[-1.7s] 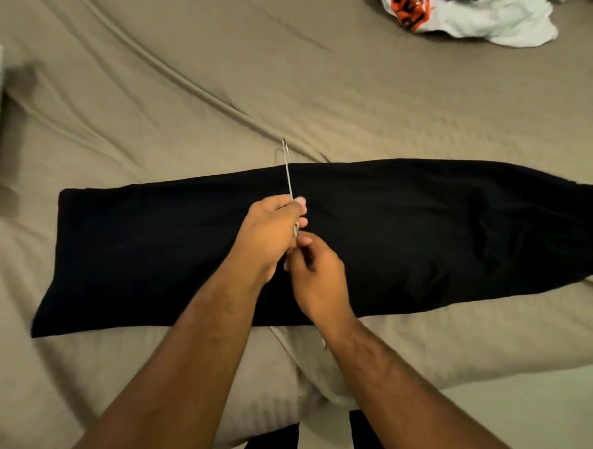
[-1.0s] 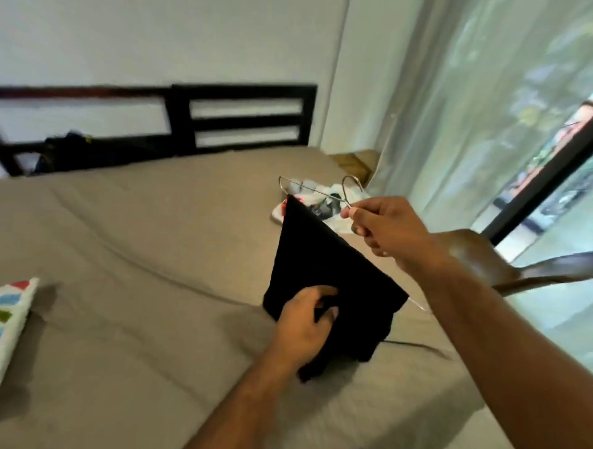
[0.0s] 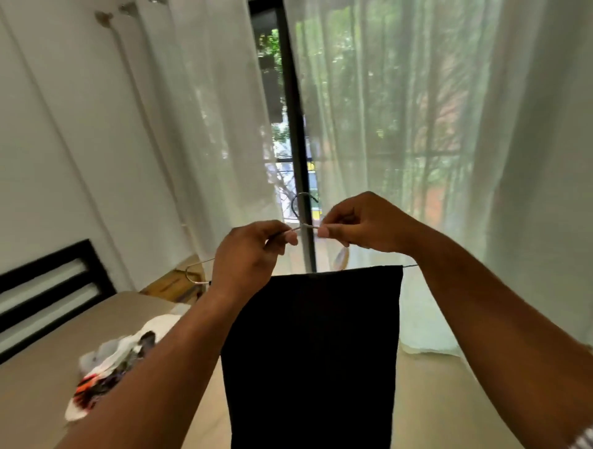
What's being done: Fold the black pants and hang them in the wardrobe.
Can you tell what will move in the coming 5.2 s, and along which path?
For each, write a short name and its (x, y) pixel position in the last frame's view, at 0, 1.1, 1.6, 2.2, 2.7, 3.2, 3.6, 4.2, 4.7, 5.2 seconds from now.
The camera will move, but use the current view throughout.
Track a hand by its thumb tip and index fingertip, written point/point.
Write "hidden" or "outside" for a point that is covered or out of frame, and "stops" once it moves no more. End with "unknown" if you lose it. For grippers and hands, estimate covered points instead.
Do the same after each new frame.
black pants: (313, 356) (488, 207) outside outside outside outside outside outside outside outside
metal wire hanger: (306, 226) (526, 124) outside outside outside outside outside outside outside outside
left hand: (289, 230)/(295, 238) (513, 122)/(514, 130) outside outside outside outside outside outside outside outside
right hand: (320, 231)/(326, 237) (588, 138)/(567, 157) outside outside outside outside unknown

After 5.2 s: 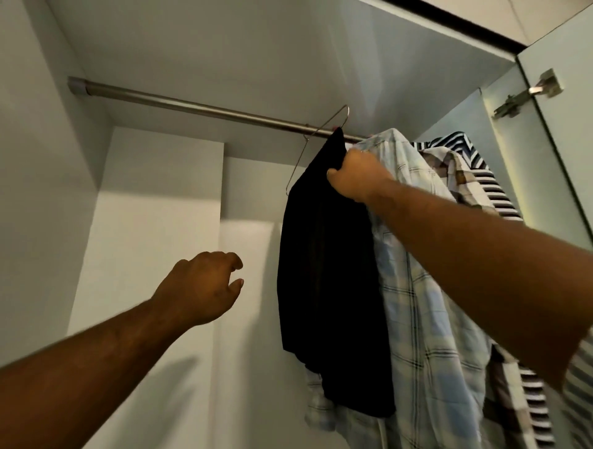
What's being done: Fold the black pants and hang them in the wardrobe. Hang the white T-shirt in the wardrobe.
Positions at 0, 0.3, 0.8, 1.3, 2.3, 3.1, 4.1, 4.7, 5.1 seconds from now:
left hand: (242, 273)/(241, 256) (259, 264)/(257, 245) (368, 386)/(356, 351) outside unknown
right hand: (331, 169)/(342, 172) (348, 198)/(362, 176) (512, 390)/(482, 350) outside unknown

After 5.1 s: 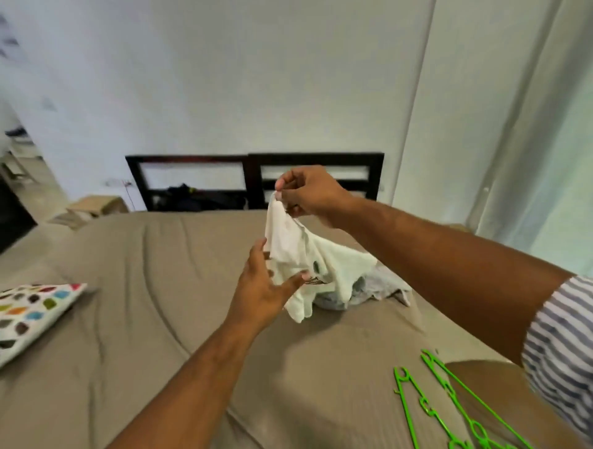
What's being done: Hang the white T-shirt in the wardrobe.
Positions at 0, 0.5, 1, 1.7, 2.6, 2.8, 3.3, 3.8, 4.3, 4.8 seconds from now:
white Panther T-shirt: (306, 259) (240, 337) (210, 348) (144, 313) (165, 333) (146, 333) outside (225, 413) (241, 431) (241, 431)
left hand: (311, 273)/(274, 241) (206, 171)/(198, 171) (192, 331)/(198, 310) (105, 166)/(124, 179) (34, 225)/(56, 233) (6, 193)/(23, 204) outside (186, 308)/(189, 296) outside/(213, 443) outside
right hand: (281, 202)/(280, 194) (164, 191)/(177, 124) (145, 81)/(155, 118) (72, 214)/(120, 164) (184, 149)/(210, 170) (242, 147)/(276, 194) (184, 284)/(185, 309) (287, 317)/(306, 305) outside/(283, 421) outside/(364, 427)

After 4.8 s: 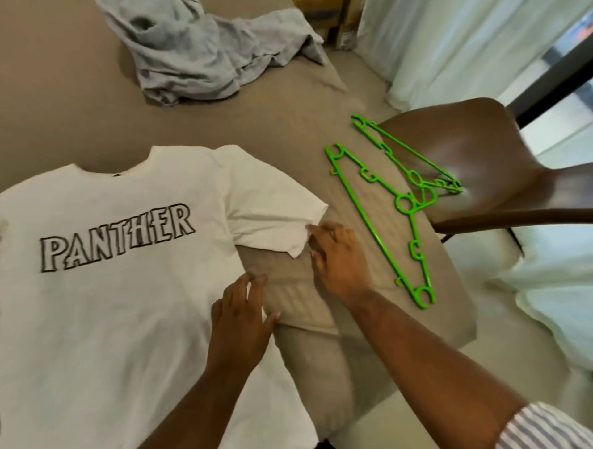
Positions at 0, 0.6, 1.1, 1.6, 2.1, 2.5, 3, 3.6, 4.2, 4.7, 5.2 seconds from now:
white Panther T-shirt: (130, 310) (130, 310) (130, 310) (130, 310) (133, 317) (142, 330) (156, 374) (185, 351) (141, 349) (146, 348) (154, 353)
green plastic hanger: (397, 208) (411, 199) (330, 212) (225, 238) (227, 234) (264, 249) (270, 256) (180, 124) (116, 129) (156, 189) (189, 210)
left hand: (276, 311)/(260, 280) (284, 297)/(258, 270) (283, 257)/(283, 237) (96, 273)/(113, 266) (17, 332)/outside outside (44, 406)/(8, 392) (100, 243)/(89, 244) (29, 259)/(26, 231) (19, 261)/(12, 253) outside
right hand: (313, 252)/(309, 228) (421, 236)/(424, 234) (328, 248)/(314, 251) (210, 252)/(196, 253) (217, 238)/(207, 250) (259, 259)/(250, 269) (263, 267)/(253, 285) (164, 139)/(140, 150) (99, 141)/(90, 167) (145, 195)/(142, 210) (168, 223)/(182, 223)

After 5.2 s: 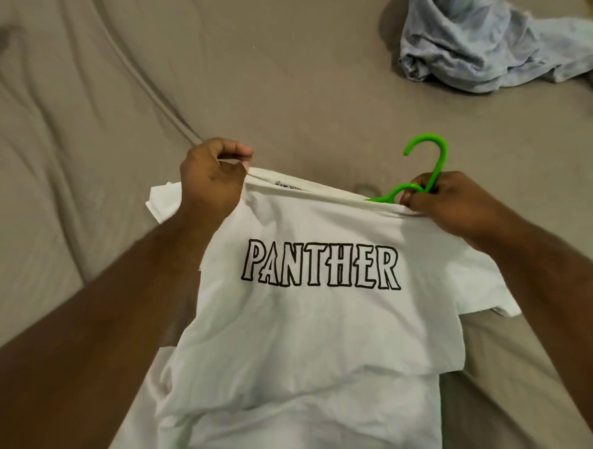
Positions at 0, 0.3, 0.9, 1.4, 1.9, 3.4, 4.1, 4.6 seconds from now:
white Panther T-shirt: (320, 315) (319, 319) (332, 347) hidden hidden hidden hidden hidden
green plastic hanger: (404, 193) (383, 189) (416, 50) hidden hidden hidden hidden hidden
left hand: (242, 164)/(250, 153) (268, 151)/(274, 138) (318, 29)/outside unknown
right hand: (398, 198)/(406, 204) (391, 154)/(386, 167) outside unknown

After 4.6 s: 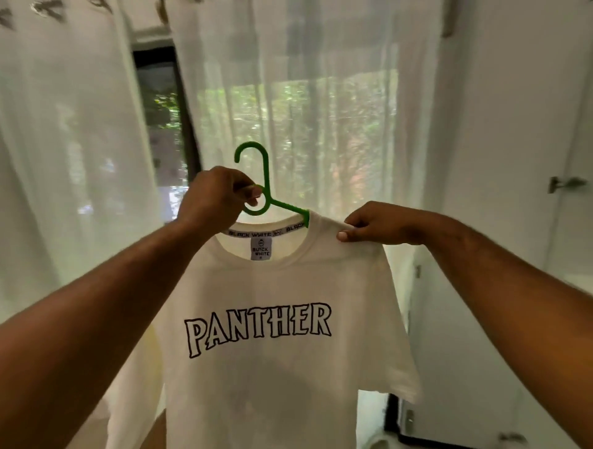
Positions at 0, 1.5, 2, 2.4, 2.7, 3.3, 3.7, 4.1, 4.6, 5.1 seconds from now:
white Panther T-shirt: (264, 356) outside outside outside outside outside outside outside stops
green plastic hanger: (259, 201) outside outside outside outside outside outside outside stops
left hand: (258, 187)/(258, 194) (590, 103)/(589, 88) outside outside outside outside outside outside outside outside
right hand: (336, 235)/(353, 245) outside outside outside outside outside outside outside outside outside

